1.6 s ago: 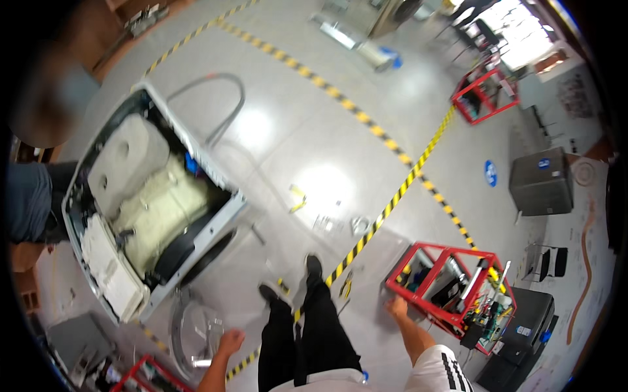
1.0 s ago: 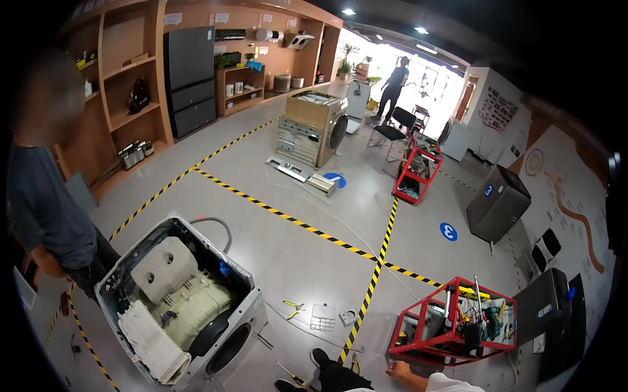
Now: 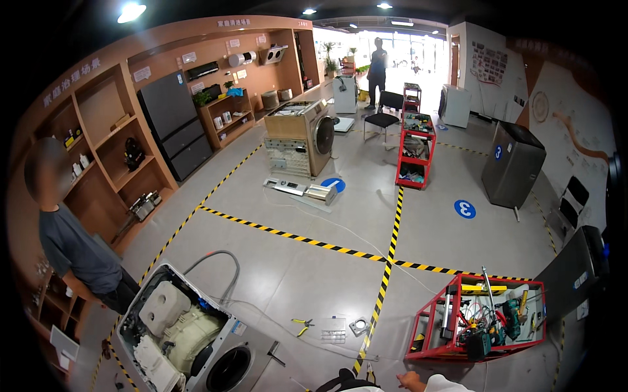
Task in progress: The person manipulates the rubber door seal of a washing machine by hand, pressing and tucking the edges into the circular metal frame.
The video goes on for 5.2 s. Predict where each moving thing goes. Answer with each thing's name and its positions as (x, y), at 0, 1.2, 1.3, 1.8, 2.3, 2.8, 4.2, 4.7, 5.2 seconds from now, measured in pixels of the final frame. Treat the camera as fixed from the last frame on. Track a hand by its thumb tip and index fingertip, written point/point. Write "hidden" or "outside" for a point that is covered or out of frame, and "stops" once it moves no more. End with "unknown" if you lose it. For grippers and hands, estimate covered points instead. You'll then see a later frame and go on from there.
right hand: (397, 378)/(398, 382) (398, 373)/(404, 374) (398, 375)/(404, 374) (401, 374)/(403, 374) (396, 373)/(398, 377) (400, 370)/(401, 370) (398, 370)/(398, 372) (393, 371)/(393, 374) (391, 374)/(391, 376)

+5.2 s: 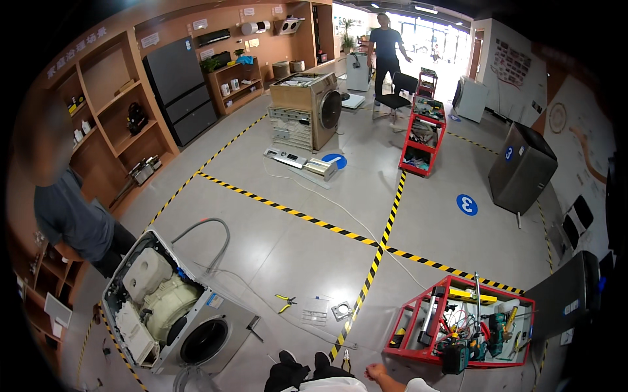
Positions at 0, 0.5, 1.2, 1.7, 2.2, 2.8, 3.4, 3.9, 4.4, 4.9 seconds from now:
right hand: (366, 367)/(365, 369) (361, 368)/(359, 371) (359, 373)/(361, 372) (360, 370)/(359, 372) (364, 368)/(365, 372) (368, 373)/(371, 372) (365, 372)/(373, 373) (361, 368)/(368, 367) (358, 370)/(366, 370) (352, 366)/(357, 369)

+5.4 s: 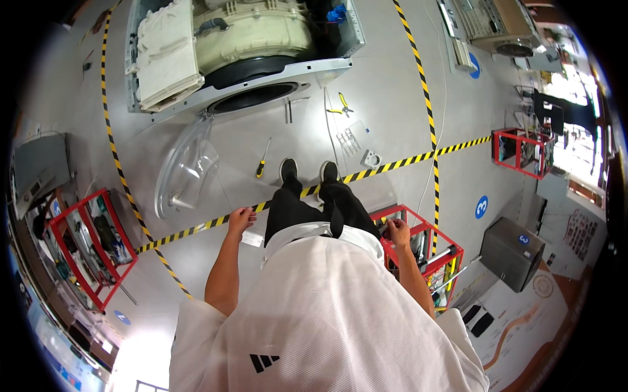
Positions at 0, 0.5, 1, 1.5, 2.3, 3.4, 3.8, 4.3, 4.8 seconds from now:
left hand: (251, 208)/(252, 210) (259, 221)/(262, 222) (280, 221)/(280, 223) (277, 242)/(278, 243) (262, 215)/(261, 220) (266, 206)/(265, 206) (262, 228)/(263, 231) (259, 245)/(260, 245) (264, 217)/(264, 219)
right hand: (388, 219)/(387, 222) (391, 196)/(391, 199) (394, 174)/(394, 178) (387, 169)/(386, 171) (378, 215)/(376, 222) (377, 205)/(378, 211) (380, 203)/(384, 207) (379, 201)/(377, 208) (378, 199)/(376, 202)

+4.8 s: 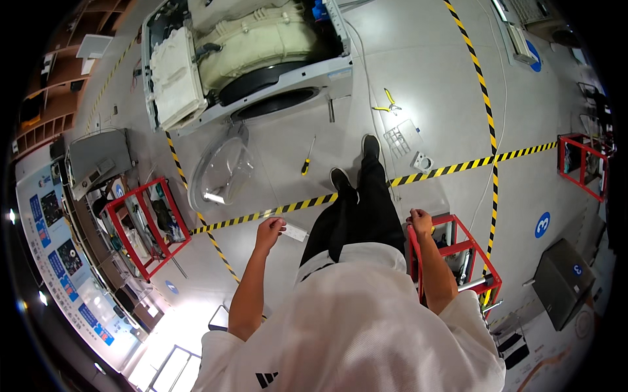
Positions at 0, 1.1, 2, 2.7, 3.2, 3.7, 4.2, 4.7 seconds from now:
left hand: (281, 220)/(283, 221) (300, 186)/(301, 185) (316, 100)/(316, 106) (308, 92)/(308, 98) (308, 92)/(308, 98) (308, 93)/(306, 96) (307, 93)/(307, 97) (304, 96)/(304, 99)
right hand: (411, 210)/(411, 213) (415, 207)/(413, 211) (335, 114)/(330, 117) (313, 95)/(308, 98) stops

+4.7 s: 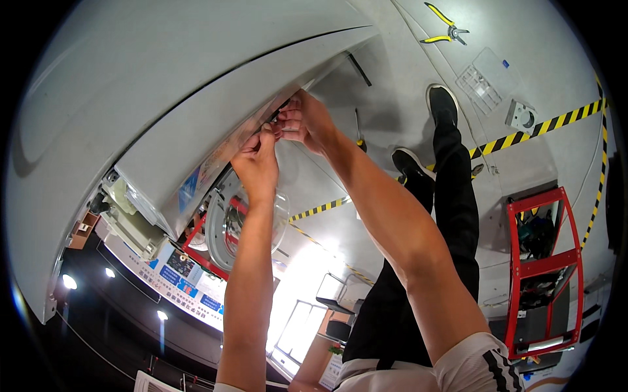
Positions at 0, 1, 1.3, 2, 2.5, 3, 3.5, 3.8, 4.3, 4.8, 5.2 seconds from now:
dark rubber door seal ring: (261, 127) (258, 130) (260, 129) (257, 133) (252, 135) (244, 145) (244, 145) (239, 145) (234, 146) (235, 144) (230, 138)
left hand: (267, 126)/(274, 126) (266, 122)/(276, 122) (267, 122)/(278, 121) (267, 121)/(277, 120) (267, 120)/(278, 120) (264, 119)/(279, 118) (268, 118)/(277, 116) (279, 121)/(274, 113) (278, 124)/(283, 109) (273, 119)/(276, 110) (269, 112)/(270, 111)
right hand: (289, 97)/(281, 108) (291, 103)/(287, 110) (290, 103)/(289, 110) (286, 100)/(280, 113) (283, 108)/(276, 114) (285, 102)/(276, 116) (300, 101)/(296, 107) (313, 96)/(313, 88) (296, 94)/(294, 90) stops

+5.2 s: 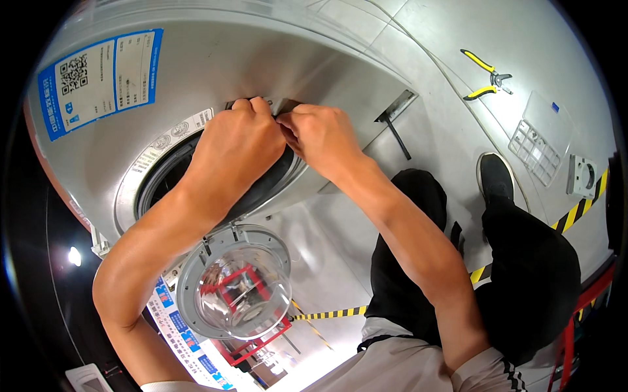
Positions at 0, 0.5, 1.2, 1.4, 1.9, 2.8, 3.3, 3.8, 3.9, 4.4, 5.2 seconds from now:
dark rubber door seal ring: (218, 174) (221, 180) (222, 181) (221, 183) (216, 186) (219, 183) (212, 180) (209, 182) (213, 182) (217, 178) (227, 153)
left hand: (247, 138)/(246, 135) (238, 136)/(240, 134) (241, 134)/(239, 134) (239, 135)/(239, 134) (242, 135)/(240, 134) (249, 131)/(247, 130) (260, 132)/(259, 129) (260, 132)/(257, 126) (255, 130)/(254, 119) (305, 169)/(303, 164) (317, 123)/(317, 115)
right hand: (290, 129)/(294, 131) (289, 128)/(290, 127) (287, 127)/(288, 127) (282, 129)/(283, 124) (283, 124)/(281, 123) (278, 129)/(288, 124) (281, 126)/(292, 123) (282, 121)/(286, 114) (283, 117)/(287, 113) (297, 120)/(298, 114) (304, 116)/(305, 108)

